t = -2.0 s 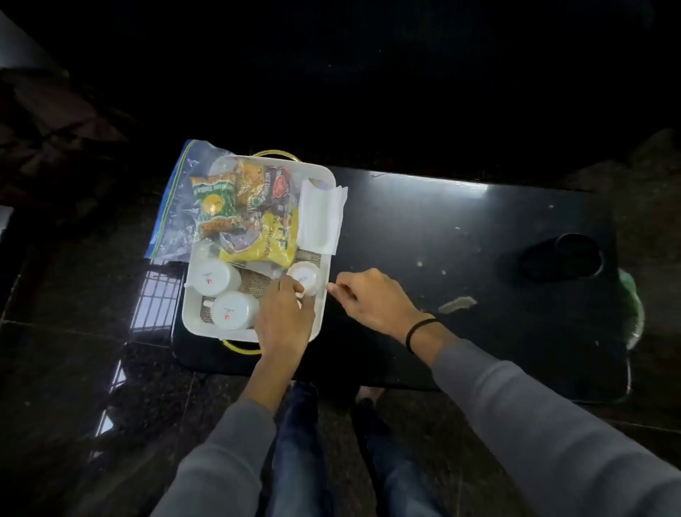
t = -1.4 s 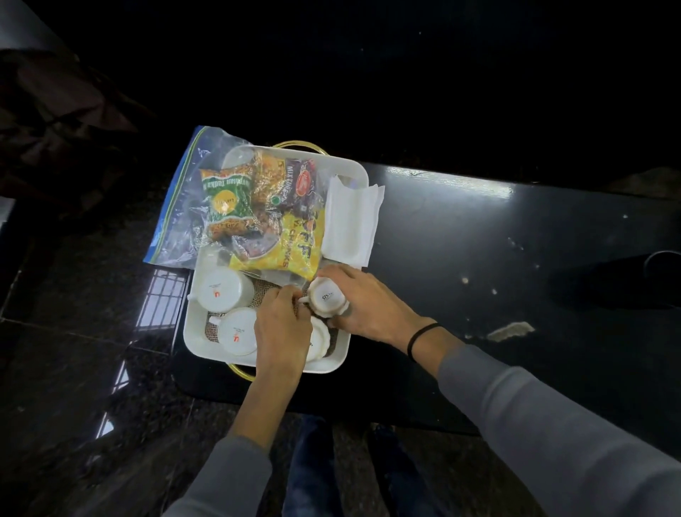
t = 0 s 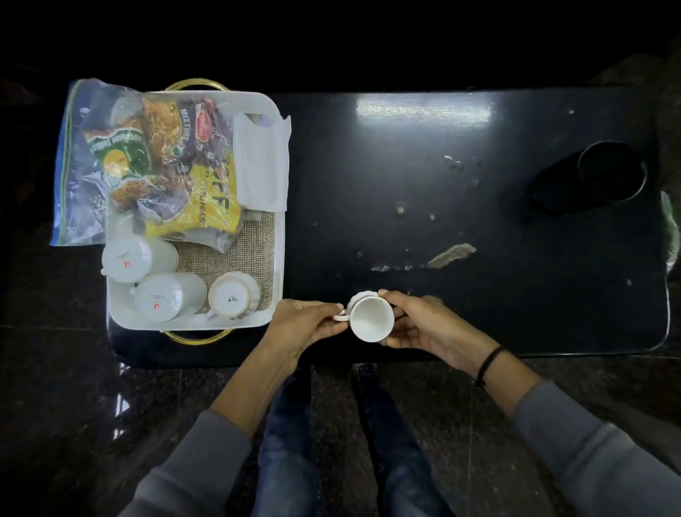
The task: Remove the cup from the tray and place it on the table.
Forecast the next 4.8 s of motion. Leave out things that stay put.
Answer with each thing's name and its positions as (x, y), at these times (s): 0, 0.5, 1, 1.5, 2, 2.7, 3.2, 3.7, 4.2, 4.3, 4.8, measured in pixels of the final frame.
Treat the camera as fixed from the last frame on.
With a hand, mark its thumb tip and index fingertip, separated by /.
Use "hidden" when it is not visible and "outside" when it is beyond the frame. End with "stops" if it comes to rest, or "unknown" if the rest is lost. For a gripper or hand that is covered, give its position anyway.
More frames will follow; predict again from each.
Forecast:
small patterned white cup: (233, 295) (233, 295) (239, 289) (245, 283) (296, 223) (469, 292) (459, 303) (450, 300) stops
left hand: (342, 310)/(344, 313) (336, 295)/(342, 303) (267, 276)/(261, 251) (263, 292)/(243, 257) (331, 233)/(304, 198) (415, 317)/(405, 254) (385, 333)/(393, 279) (398, 325)/(391, 268) (259, 296)/(240, 254) (220, 299)/(201, 264) (187, 327)/(161, 292)
right hand: (378, 291)/(375, 320) (384, 280)/(394, 305) (293, 261)/(296, 270) (256, 270)/(252, 264) (319, 199)/(310, 206) (442, 315)/(467, 273) (448, 327)/(461, 283) (415, 315)/(434, 268) (262, 281)/(257, 253) (229, 283)/(223, 255) (193, 303)/(177, 271)

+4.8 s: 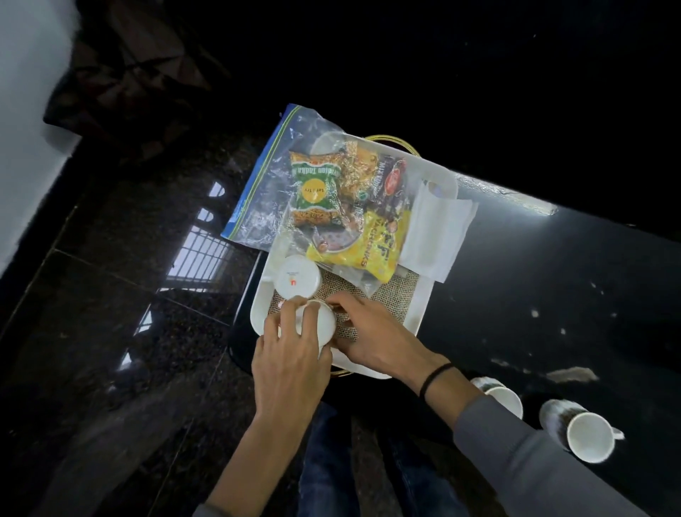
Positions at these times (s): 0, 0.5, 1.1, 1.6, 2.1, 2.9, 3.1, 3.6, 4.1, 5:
plain white mug: (315, 323) (349, 324) (448, 319) (532, 342) (516, 347) stops
plain white mug: (298, 277) (298, 277) (298, 277) (298, 277) (298, 277) (298, 277) (298, 277) (300, 277) (331, 292) (635, 348)
left hand: (323, 359)/(312, 319) (348, 357)/(347, 310) (466, 315)/(437, 290) (523, 336)/(510, 316) (526, 335)/(506, 324) (494, 294)/(487, 283) (432, 279)/(429, 257) (322, 299)/(293, 253) (357, 304)/(328, 269) (540, 345)/(537, 311)
right hand: (333, 338)/(325, 301) (364, 338)/(354, 299) (453, 349)/(451, 292) (550, 325)/(524, 327) (531, 319)/(505, 339) (505, 297)/(506, 309) (432, 285)/(435, 292) (321, 295)/(316, 266) (351, 289)/(355, 280) (618, 359)/(654, 331)

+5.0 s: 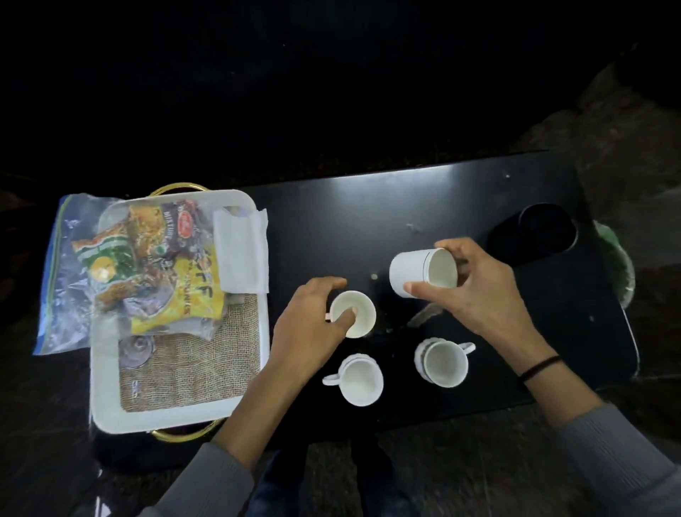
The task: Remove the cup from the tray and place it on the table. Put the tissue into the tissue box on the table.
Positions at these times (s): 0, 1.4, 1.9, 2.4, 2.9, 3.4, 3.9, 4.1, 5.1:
plain white mug: (422, 273) hidden (426, 306) stops
white paper tissue: (242, 250) (242, 250) (242, 250) (244, 237) (242, 244) (278, 288) (454, 303) (487, 290) (554, 234)
left hand: (353, 308)/(346, 279) (318, 293)/(302, 265) (216, 271)/(196, 253) (227, 262)/(213, 258) (224, 270)/(217, 273) (196, 267)/(208, 276) (466, 299)/(427, 279) (504, 304)/(469, 268) (483, 258)/(495, 257)
right hand: (408, 290)/(433, 251) (350, 290)/(355, 273) (224, 265)/(227, 251) (226, 263)/(235, 259) (232, 274)/(242, 259) (251, 293)/(259, 249) (492, 318)/(473, 281) (551, 318)/(525, 282) (652, 242)/(620, 223)

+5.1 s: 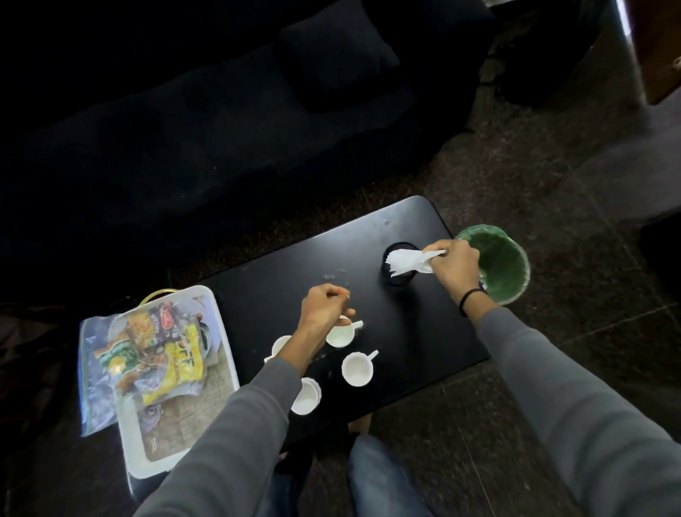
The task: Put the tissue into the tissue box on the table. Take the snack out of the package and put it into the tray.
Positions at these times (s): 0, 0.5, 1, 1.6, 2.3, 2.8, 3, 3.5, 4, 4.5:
clear zip bag with blue seal: (142, 362) (142, 362) (142, 362) (142, 362) (142, 362) (145, 354) (146, 352) (105, 377) (122, 364) (121, 369)
green snack packet: (118, 361) (118, 361) (118, 361) (118, 361) (118, 361) (118, 361) (118, 363) (71, 374) (78, 375) (85, 377)
brown snack mixture packet: (151, 324) (151, 324) (151, 324) (151, 324) (151, 324) (151, 324) (151, 326) (101, 345) (119, 341) (127, 375)
yellow soya chunks packet: (176, 366) (176, 366) (176, 366) (176, 366) (176, 366) (176, 366) (170, 374) (145, 398) (165, 392) (165, 390)
left hand: (341, 300)/(348, 297) (343, 300)/(350, 298) (350, 308)/(356, 306) (273, 342)/(280, 341) (119, 388)/(129, 385) (89, 396)/(72, 396) (81, 391)/(83, 391) (71, 405)/(67, 413) (90, 388)/(87, 377) (88, 406)/(67, 400)
right hand: (441, 262)/(426, 253) (424, 255)/(420, 258) (408, 270)/(431, 270) (306, 322)/(315, 329) (133, 375)/(142, 377) (120, 384)/(123, 386) (120, 385)/(120, 389) (45, 395)/(69, 389) (85, 376)/(89, 384) (80, 363)/(101, 366)

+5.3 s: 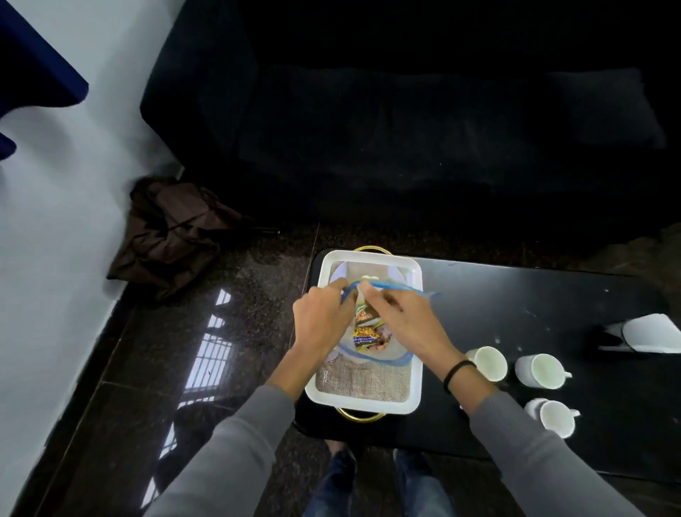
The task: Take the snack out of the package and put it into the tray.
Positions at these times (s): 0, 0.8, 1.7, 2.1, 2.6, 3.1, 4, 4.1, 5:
clear zip bag with blue seal: (376, 322) (377, 303) (382, 340) (370, 342) (357, 361) (355, 373) (365, 362) (364, 361) (357, 249)
green snack packet: (366, 316) (345, 295) (345, 317) (392, 326) (457, 283) (402, 275) (381, 279) stops
brown snack mixture packet: (369, 337) (363, 344) (344, 363) (331, 368) (320, 373) (313, 372) (326, 369) (327, 368) (327, 276)
yellow soya chunks packet: hidden hidden (325, 300) (331, 320) (329, 331) (327, 332) (335, 325) (334, 324) (314, 228)
left hand: (351, 285)/(347, 288) (321, 282)/(333, 306) (321, 299)/(339, 312) (306, 327)/(315, 331) (301, 330)/(309, 341) (299, 323)/(307, 335) (308, 321)/(319, 334) (307, 321)/(317, 334) (300, 232)/(301, 248)
right hand: (360, 282)/(369, 316) (412, 289)/(390, 285) (358, 321)/(357, 321) (400, 310)/(399, 318) (460, 275)/(469, 281) (399, 275)/(410, 272) (422, 307)/(420, 302) (424, 306)/(424, 302) (374, 266)/(365, 268)

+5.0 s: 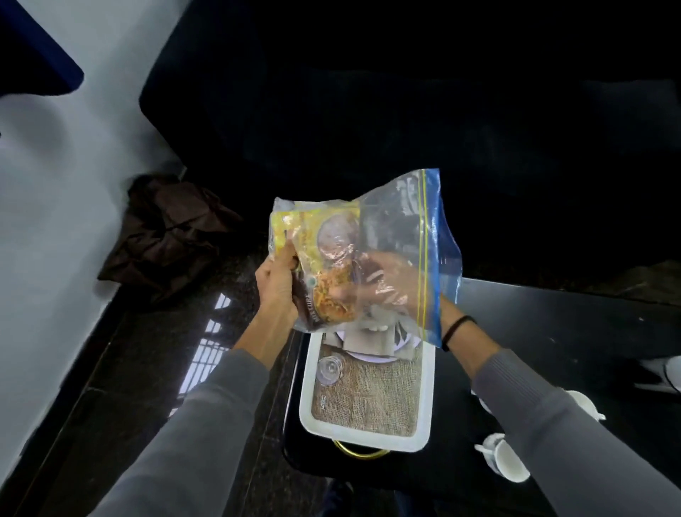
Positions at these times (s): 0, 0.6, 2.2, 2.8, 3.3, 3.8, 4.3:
clear zip bag with blue seal: (364, 261) (357, 279) (335, 283) (374, 308) (367, 302) (348, 312) (305, 293)
brown snack mixture packet: (329, 293) (398, 270) (379, 339) stops
yellow soya chunks packet: (317, 237) (313, 276) (295, 287) (333, 289) (379, 300) (442, 295) (430, 353)
left hand: (301, 240)/(300, 259) (296, 286)/(299, 286) (276, 298)/(280, 298) (308, 287)/(319, 292) (299, 291)/(312, 300) (309, 300)/(306, 308) (266, 299)/(265, 309)
right hand: (384, 283)/(372, 285) (416, 259)/(415, 253) (432, 301)/(431, 298) (406, 280)/(391, 293) (411, 272)/(409, 289) (439, 292)/(448, 285) (432, 348)/(437, 342)

